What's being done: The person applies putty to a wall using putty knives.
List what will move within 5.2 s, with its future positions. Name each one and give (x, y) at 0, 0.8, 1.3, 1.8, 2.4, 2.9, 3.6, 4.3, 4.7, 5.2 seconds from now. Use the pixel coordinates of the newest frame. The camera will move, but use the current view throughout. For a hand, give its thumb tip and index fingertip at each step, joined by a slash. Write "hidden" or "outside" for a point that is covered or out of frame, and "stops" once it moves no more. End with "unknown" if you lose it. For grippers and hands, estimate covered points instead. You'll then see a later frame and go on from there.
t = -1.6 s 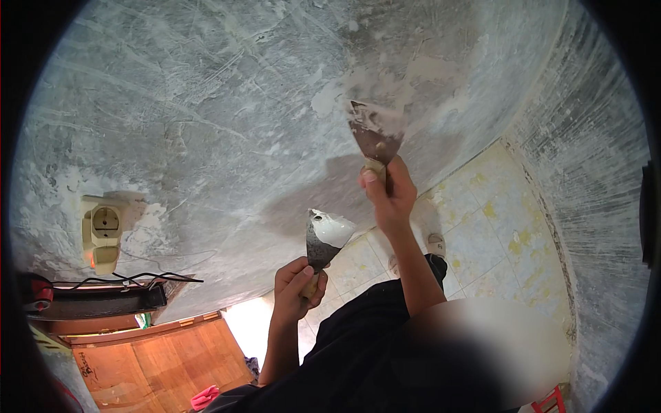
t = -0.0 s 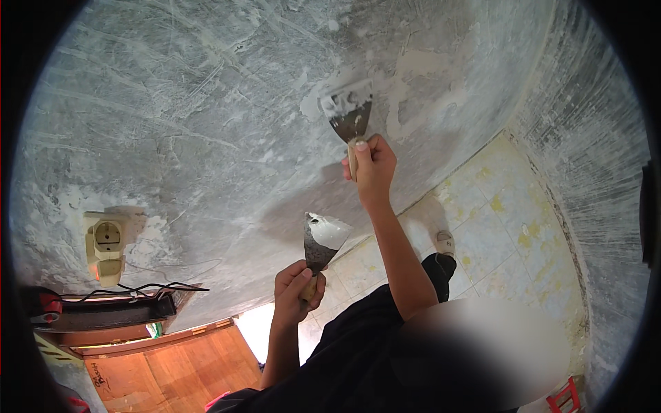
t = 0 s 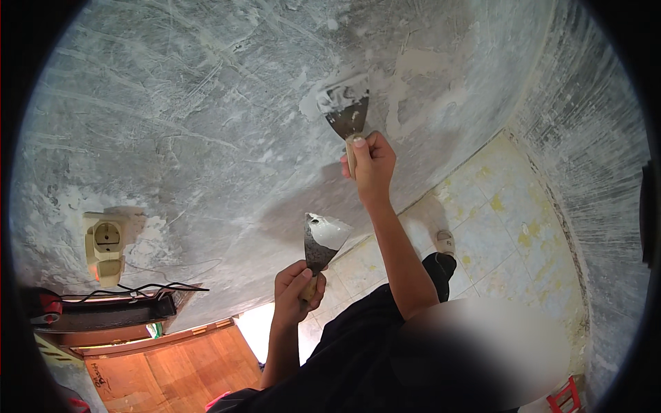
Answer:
putty knife with yellowish handle: (318, 257) (313, 255) (313, 252) (310, 250) (306, 243) (304, 235) (301, 236) (338, 215) (389, 227) (432, 268)
wide putty knife with wooden handle: (349, 126) (333, 138) (334, 152) (355, 155) (416, 215) (394, 141) (349, 131) (428, 186) (456, 184) (487, 247)
left hand: (306, 271)/(323, 268) (301, 266)/(318, 264) (301, 264)/(319, 262) (299, 261)/(316, 259) (297, 255)/(315, 250) (295, 250)/(314, 238) (291, 250)/(312, 239) (334, 229)/(347, 223) (381, 239)/(395, 240) (426, 282)/(438, 282)
right hand: (356, 142)/(362, 157) (344, 148)/(357, 160) (341, 161)/(355, 172) (357, 161)/(366, 173) (420, 219)/(421, 228) (399, 148)/(394, 164) (356, 145)/(352, 163) (432, 202)/(428, 209) (468, 200)/(456, 192) (498, 264)/(505, 241)

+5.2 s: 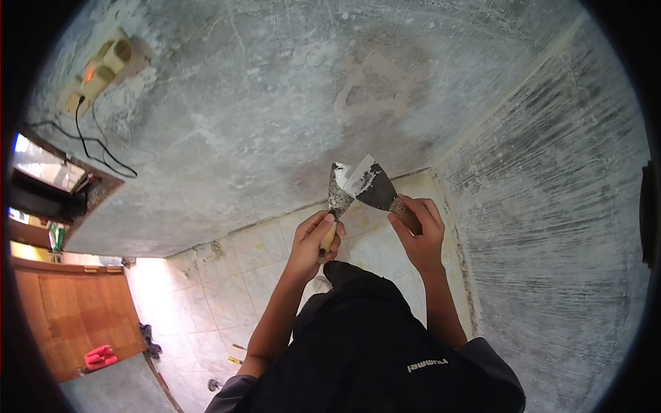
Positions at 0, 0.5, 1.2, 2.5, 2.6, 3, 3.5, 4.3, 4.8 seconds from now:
putty knife with yellowish handle: (337, 205) (346, 210) (346, 199) (348, 190) (348, 189) (348, 190) (348, 187) (376, 155) (377, 143)
wide putty knife with wooden handle: (386, 198) (406, 193) (394, 78) (391, 67) (390, 66) (396, 74) (396, 78) (408, 76) (421, 80)
left hand: (329, 214)/(339, 221) (340, 221)/(348, 229) (347, 209)/(355, 202) (348, 199)/(357, 194) (348, 199)/(357, 194) (349, 200)/(358, 196) (348, 199)/(357, 194) (375, 164)/(385, 161) (377, 154)/(387, 150)
right hand: (394, 217)/(403, 196) (421, 208)/(423, 187) (404, 91)/(408, 79) (402, 78)/(407, 75) (400, 75)/(406, 72) (406, 82)/(411, 79) (405, 86)/(411, 82) (417, 84)/(423, 81) (431, 90)/(436, 85)

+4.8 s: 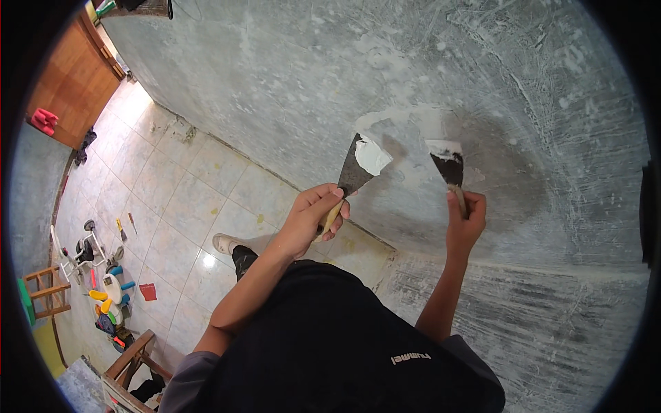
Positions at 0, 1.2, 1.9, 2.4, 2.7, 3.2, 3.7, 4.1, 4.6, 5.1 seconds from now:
putty knife with yellowish handle: (349, 182) (336, 174) (342, 167) (342, 168) (343, 167) (346, 166) (335, 170) (336, 175) (351, 199) (336, 176)
wide putty knife with wooden handle: (452, 177) (410, 196) (362, 208) (354, 209) (351, 208) (354, 203) (357, 204) (357, 213) (384, 212) (409, 207)
left hand: (338, 190)/(351, 197) (327, 185)/(337, 192) (333, 180)/(342, 184) (334, 181)/(343, 187) (336, 183)/(342, 187) (337, 180)/(344, 182) (328, 180)/(331, 182) (330, 180)/(340, 170) (337, 201)/(348, 189) (325, 181)/(338, 188)
right hand: (450, 193)/(459, 194) (413, 212)/(408, 206) (369, 227)/(356, 219) (360, 227)/(346, 218) (358, 227)/(342, 219) (361, 221)/(343, 213) (364, 226)/(347, 218) (366, 232)/(346, 223) (388, 235)/(366, 223) (411, 224)/(399, 216)

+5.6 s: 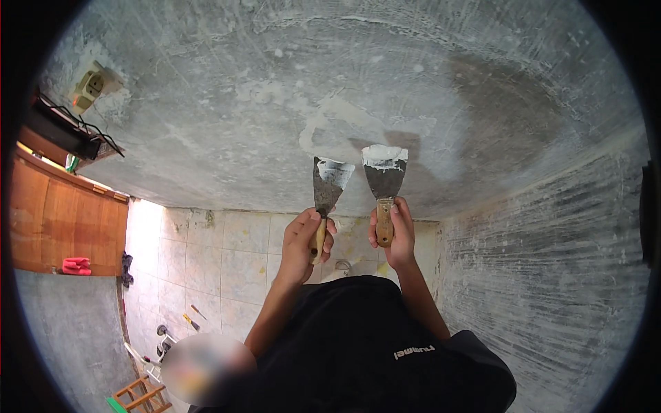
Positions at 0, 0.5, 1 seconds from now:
putty knife with yellowish handle: (324, 205) (327, 190) (345, 189)
wide putty knife with wooden handle: (384, 193) (378, 196) (368, 204)
left hand: (313, 212)/(332, 211) (329, 205)/(325, 188) (340, 207)/(336, 187)
right hand: (396, 206)/(383, 205) (384, 211)/(376, 207) (376, 217)/(368, 216)

